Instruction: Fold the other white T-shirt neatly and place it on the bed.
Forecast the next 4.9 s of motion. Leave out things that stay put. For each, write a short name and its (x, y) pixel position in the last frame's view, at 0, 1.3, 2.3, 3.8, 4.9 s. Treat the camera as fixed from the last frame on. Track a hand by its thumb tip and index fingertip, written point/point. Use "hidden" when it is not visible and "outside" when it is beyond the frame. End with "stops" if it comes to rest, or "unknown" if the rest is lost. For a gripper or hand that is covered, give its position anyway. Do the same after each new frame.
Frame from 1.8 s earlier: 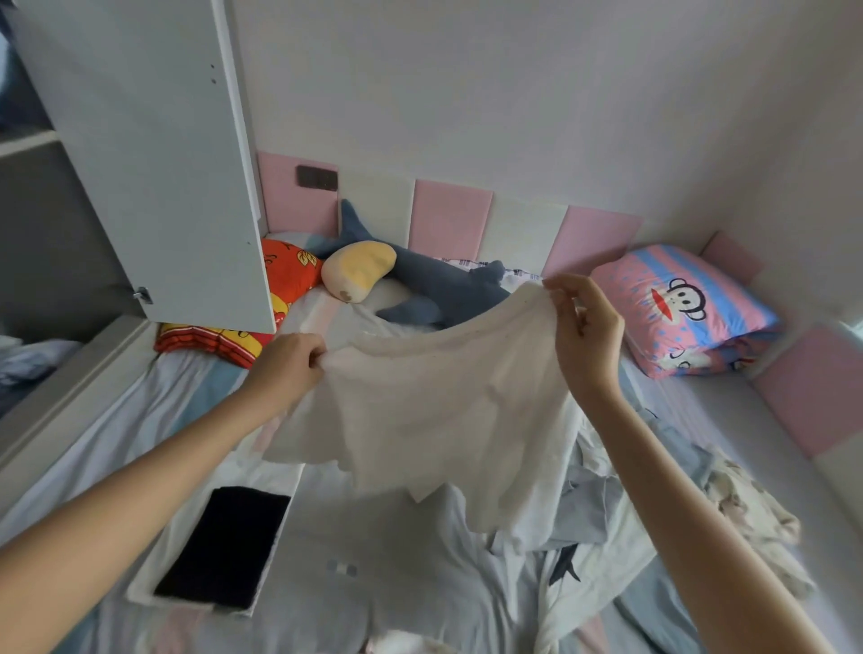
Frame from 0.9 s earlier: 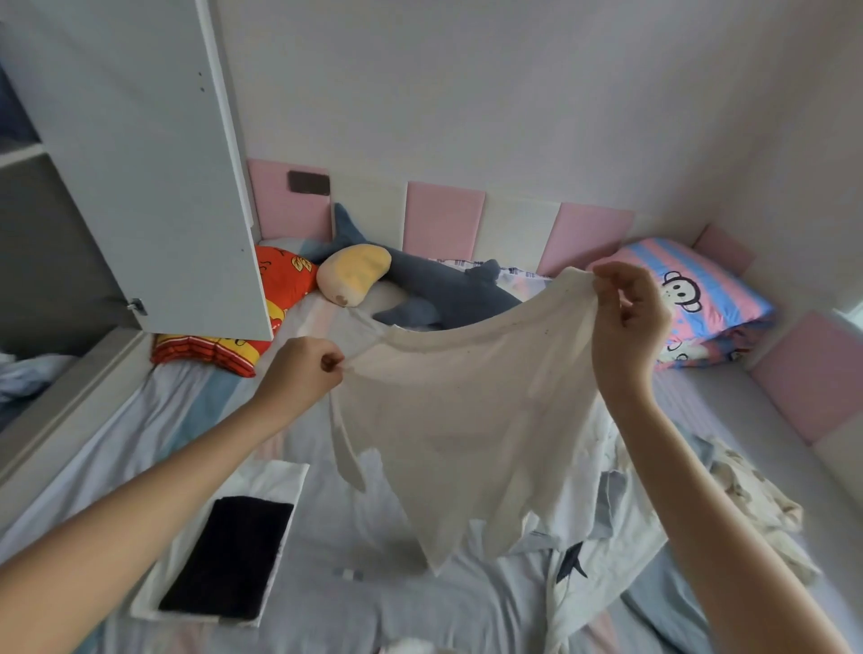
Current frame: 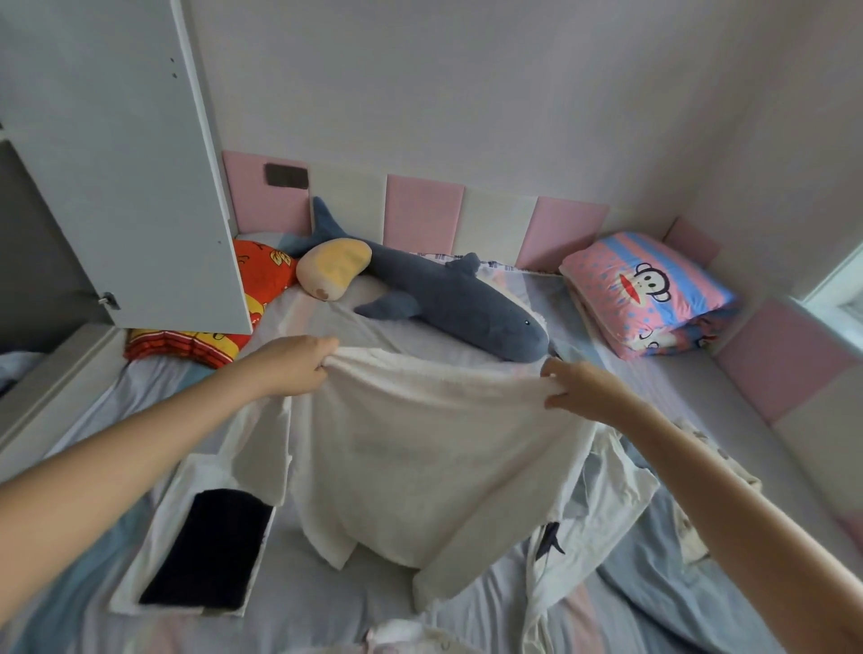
white T-shirt with pink lettering: (425, 465) (434, 511) (404, 372) (385, 518) (385, 518)
left hand: (321, 367)/(319, 365) (320, 411)/(314, 411) (276, 403)/(289, 402) (399, 410)/(391, 389) (396, 406)/(391, 387)
right hand: (543, 407)/(547, 379) (567, 451)/(570, 443) (525, 434)/(522, 423) (440, 414)/(450, 398) (448, 417)/(448, 402)

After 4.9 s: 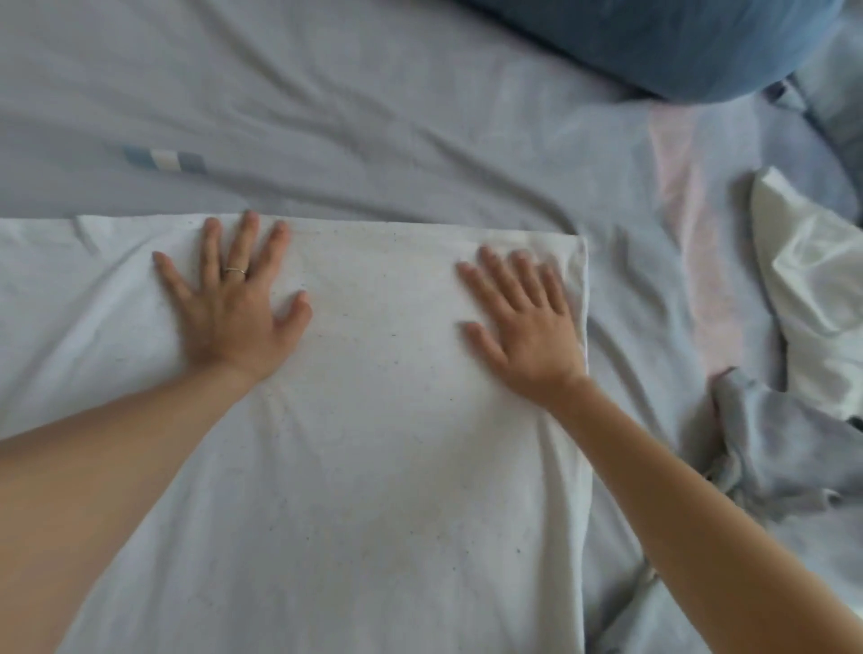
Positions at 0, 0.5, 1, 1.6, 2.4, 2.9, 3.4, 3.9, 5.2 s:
white T-shirt with pink lettering: (324, 526) (324, 526) (342, 476) (322, 472) (303, 519) (303, 519) (282, 587) (303, 641) (289, 620)
left hand: (301, 298)/(277, 229) (277, 273)/(291, 223) (22, 249)/(20, 233) outside (170, 455)/(132, 378) outside outside outside outside
right hand: (466, 323)/(464, 269) (329, 292)/(361, 245) (311, 275)/(361, 233) (313, 278)/(359, 235) (281, 344)/(300, 278) outside/(540, 611) outside outside outside/(520, 645)

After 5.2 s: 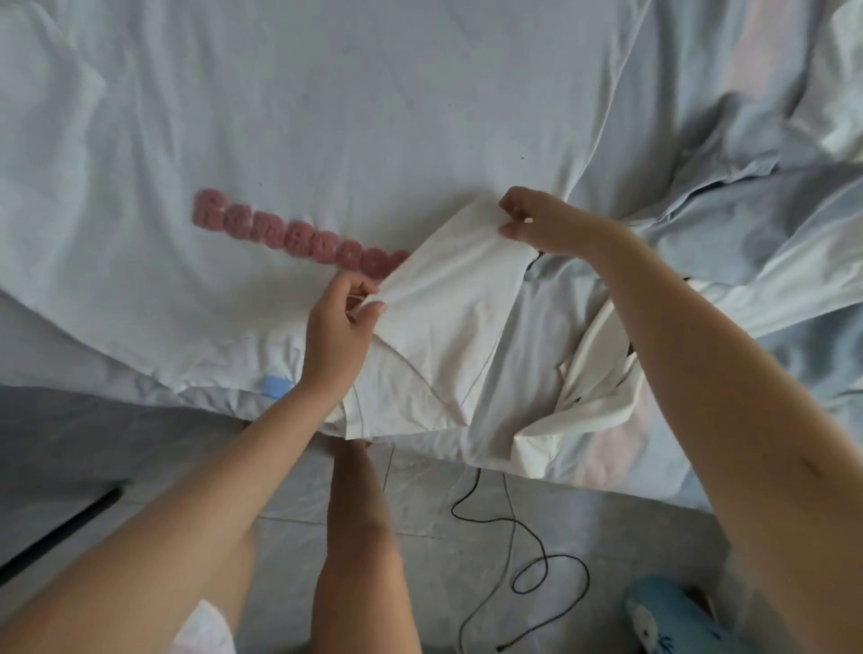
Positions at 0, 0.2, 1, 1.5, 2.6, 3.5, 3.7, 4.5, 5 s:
left hand: (379, 303)/(373, 294) (370, 302)/(360, 292) (427, 355)/(406, 265) (391, 309)/(399, 252) (160, 299)/(144, 237) (154, 111)/(160, 93) (161, 87)/(171, 77) (169, 84)/(177, 77) (209, 92)/(196, 81)
right hand: (501, 226)/(497, 218) (481, 221)/(494, 219) (475, 253)/(498, 193) (453, 370)/(499, 331) (271, 251)/(253, 256) (213, 241)/(249, 219) (226, 232)/(256, 225) (246, 239)/(263, 239) (256, 249)/(259, 254)

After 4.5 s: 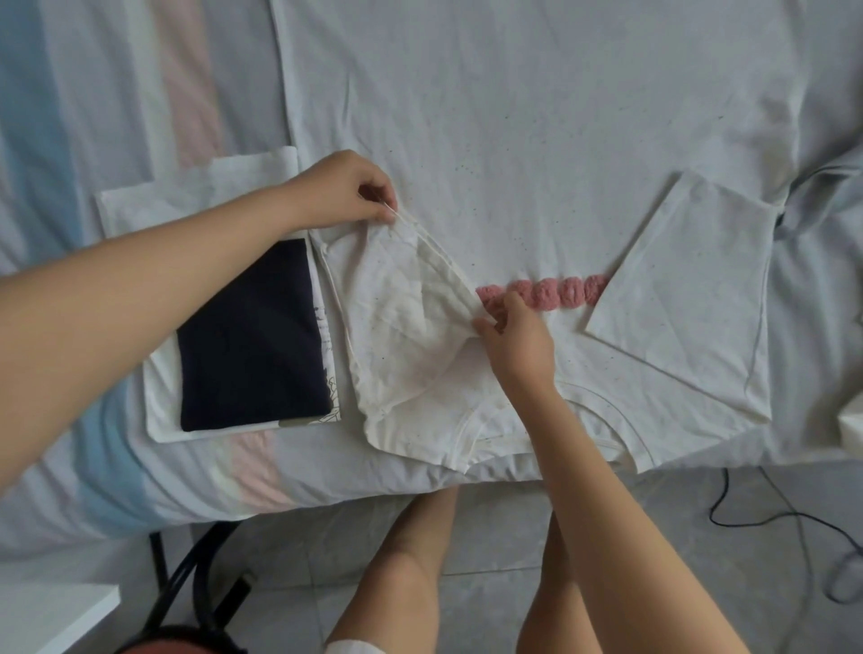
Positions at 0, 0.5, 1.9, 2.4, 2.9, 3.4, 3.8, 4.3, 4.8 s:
white T-shirt with pink lettering: (539, 189) (538, 194) (539, 226) (534, 222) (558, 328) (538, 256) (532, 245) (532, 237) (530, 234)
left hand: (395, 217)/(394, 209) (417, 208)/(406, 205) (378, 415)/(415, 392) (454, 467)/(431, 425) (368, 532)/(387, 538) (335, 179)/(356, 173) (373, 111)/(376, 123) (372, 95)/(365, 99) (404, 80)/(383, 65)
right hand: (481, 316)/(492, 310) (501, 321)/(512, 325) (721, 414)/(668, 358) (732, 404)/(665, 379) (841, 508)/(823, 557) (797, 143)/(774, 126) (716, 82)/(725, 85) (731, 60)/(718, 63) (694, 38)/(704, 8)

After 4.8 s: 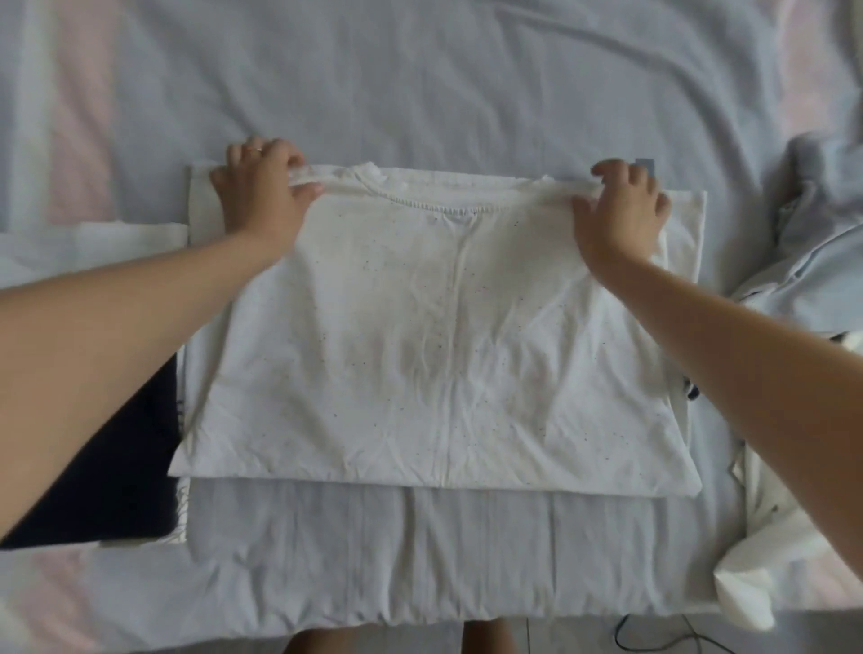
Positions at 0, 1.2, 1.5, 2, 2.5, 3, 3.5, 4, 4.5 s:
white T-shirt with pink lettering: (445, 334) (437, 332) (367, 337) (301, 327) (307, 331) (255, 90) (327, 235) (341, 432) (314, 455)
left hand: (315, 181)/(296, 162) (232, 448)/(172, 449) (189, 458)/(195, 469) (158, 448)/(187, 466) (137, 479)/(140, 524) outside (144, 328)/(144, 343) (200, 588)/(201, 594) (175, 608)/(186, 615)
right hand: (587, 195)/(596, 171) (638, 449)/(635, 458) (416, 383)/(402, 408) (190, 464)/(179, 437) (445, 489)/(448, 422) outside (477, 390)/(463, 314) (428, 546)/(429, 548) (219, 294)/(217, 295)

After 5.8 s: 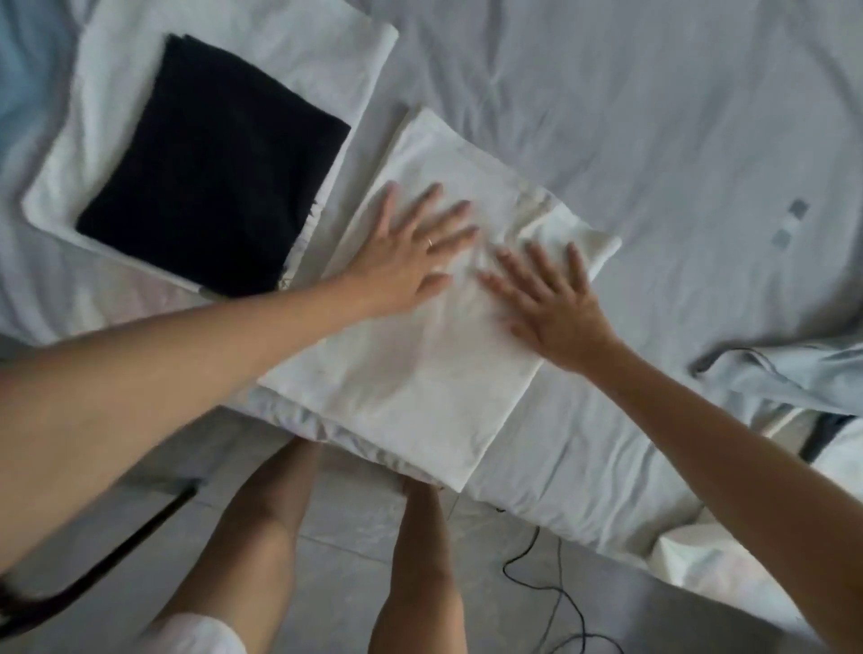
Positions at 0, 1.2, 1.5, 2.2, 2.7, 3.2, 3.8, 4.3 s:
white T-shirt with pink lettering: (438, 303) (459, 310) (503, 123) (240, 112) (218, 124) (219, 128) (203, 120) (164, 102)
left hand: (448, 278)/(468, 227) (319, 370)/(319, 351) outside (61, 174)/(61, 160) (18, 184)/outside (15, 183)/(6, 175) (60, 200)/(4, 205) (217, 216)/(139, 146)
right hand: (503, 313)/(489, 266) (487, 423)/(489, 396) (640, 192)/(684, 157) (283, 262)/(282, 259) (271, 293)/(271, 298) (336, 41)/(349, 34) (337, 106)/(353, 133) (169, 84)/(142, 8)

